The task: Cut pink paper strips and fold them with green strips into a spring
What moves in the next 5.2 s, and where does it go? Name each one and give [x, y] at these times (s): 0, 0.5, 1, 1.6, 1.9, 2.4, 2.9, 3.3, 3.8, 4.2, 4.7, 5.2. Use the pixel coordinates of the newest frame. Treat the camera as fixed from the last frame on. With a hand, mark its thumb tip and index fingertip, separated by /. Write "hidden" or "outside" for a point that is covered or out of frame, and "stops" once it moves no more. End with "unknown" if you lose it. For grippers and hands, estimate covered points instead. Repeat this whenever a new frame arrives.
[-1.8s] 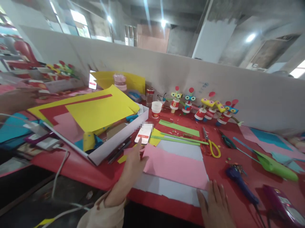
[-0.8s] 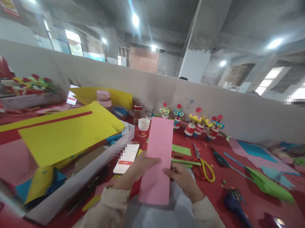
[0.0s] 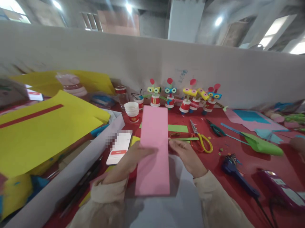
pink paper strip: [154, 147] [140, 131] [131, 125] [132, 123] [125, 121] [115, 125] [114, 126] [117, 126] [124, 125] [123, 124] [122, 124] [128, 125]
red and yellow scissors: [199, 137] [199, 137] [198, 134] [213, 126] [203, 119] [172, 151] [164, 163] [163, 164] [165, 159] stops
left hand: [158, 151]/[160, 148] [142, 136]/[143, 133] [137, 132]/[135, 129] [136, 132]/[135, 129] [128, 128]/[126, 124] [114, 126]/[110, 124] [114, 126]/[109, 125] [117, 126]/[112, 125] [125, 126]/[121, 123] [124, 126]/[121, 123] [122, 126]/[118, 122] [128, 127]/[124, 122]
right hand: [171, 143]/[168, 148] [158, 152]/[159, 160] [201, 141]/[201, 139] [222, 125]/[220, 122] [206, 134]/[206, 121] [176, 148]/[163, 153] [172, 157]/[157, 164] [171, 156]/[155, 166] [178, 151]/[156, 161] [179, 151]/[157, 165] [179, 153]/[158, 168] [179, 154]/[154, 164]

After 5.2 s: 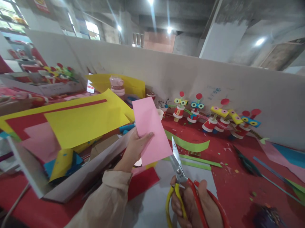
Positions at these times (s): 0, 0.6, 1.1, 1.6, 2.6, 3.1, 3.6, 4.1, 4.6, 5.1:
pink paper strip: [151, 130] [157, 134] [159, 134] [160, 136] [126, 137] [168, 167] [183, 162] [154, 131] [149, 127] [154, 128]
red and yellow scissors: [182, 180] [183, 180] [184, 177] [188, 176] [187, 176] [194, 171] [204, 175] [188, 172] [177, 187] [178, 181]
left hand: [155, 133]/[151, 127] [159, 137]/[155, 128] [162, 140]/[158, 131] [163, 140]/[160, 132] [152, 134]/[149, 131] [167, 142]/[170, 140] [176, 165]/[179, 159] [154, 137]/[153, 132] [149, 130]/[146, 125] [152, 131]/[151, 125]
right hand: [202, 179]/[172, 180] [202, 180]/[174, 184] [204, 179]/[181, 194] [212, 181]/[190, 202] [196, 179]/[176, 173] [182, 187]/[179, 166] [186, 176]/[186, 165] [191, 176]/[178, 168] [194, 190]/[167, 191] [194, 183]/[167, 181]

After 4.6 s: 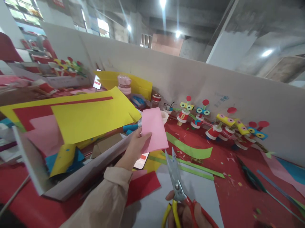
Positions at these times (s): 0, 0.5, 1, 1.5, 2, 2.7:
pink paper strip: [154, 129] [159, 131] [158, 130] [159, 131] [161, 133] [164, 137]
red and yellow scissors: [180, 196] [181, 190] [176, 175] [178, 179] [177, 174] [180, 169]
left hand: [154, 132]/[151, 127] [157, 134]/[156, 127] [160, 136]/[158, 131] [161, 137]/[160, 132] [163, 139]/[161, 134] [165, 143]/[164, 139]
right hand: [198, 201]/[169, 198] [198, 194]/[169, 188] [192, 176]/[165, 173] [198, 180]/[167, 177] [197, 177]/[167, 171] [196, 171]/[174, 177]

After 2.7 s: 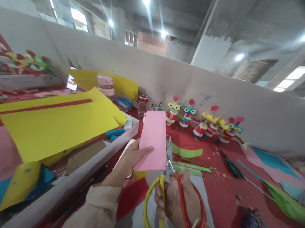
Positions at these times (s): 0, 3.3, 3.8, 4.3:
pink paper strip: [152, 140] [156, 165] [153, 162] [107, 114]
red and yellow scissors: [170, 172] [180, 174] [194, 172] [207, 167]
left hand: [154, 147]/[153, 142] [160, 149]/[161, 152] [154, 148]/[155, 145] [125, 127]/[122, 125]
right hand: [186, 171]/[164, 182] [178, 182]/[173, 173] [206, 174]/[183, 164] [200, 165]/[202, 159]

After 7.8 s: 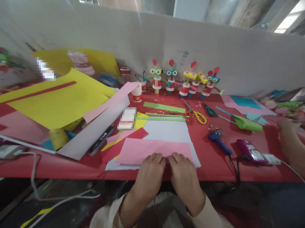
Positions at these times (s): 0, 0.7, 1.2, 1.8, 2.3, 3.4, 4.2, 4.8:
pink paper strip: [156, 151] [158, 148] [157, 147] [157, 147] [157, 147] [156, 147] [184, 158] [167, 144]
left hand: [160, 167]/[165, 167] [131, 148]/[133, 149] [130, 142]/[131, 143] [131, 142]/[131, 142] [137, 151]/[139, 144] [130, 147]/[127, 139] [141, 152]/[139, 155] [137, 167]/[135, 166]
right hand: [174, 165]/[167, 162] [185, 152]/[184, 155] [181, 145]/[185, 145] [181, 145]/[185, 140] [175, 155]/[170, 148] [182, 165]/[185, 150] [146, 163]/[143, 164] [198, 124]/[199, 130]

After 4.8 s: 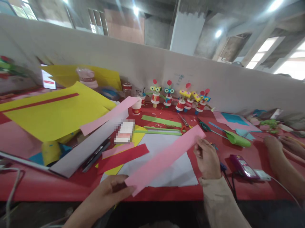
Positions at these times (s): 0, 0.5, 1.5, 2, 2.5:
pink paper strip: [166, 158] [151, 137] [131, 106] [120, 108] [117, 108]
red and yellow scissors: [187, 125] [187, 125] [193, 111] [154, 143] [153, 142]
right hand: [194, 139]/[195, 145] [192, 122]/[194, 124] [190, 116]/[190, 117] [163, 139]/[151, 144] [163, 137]/[149, 145]

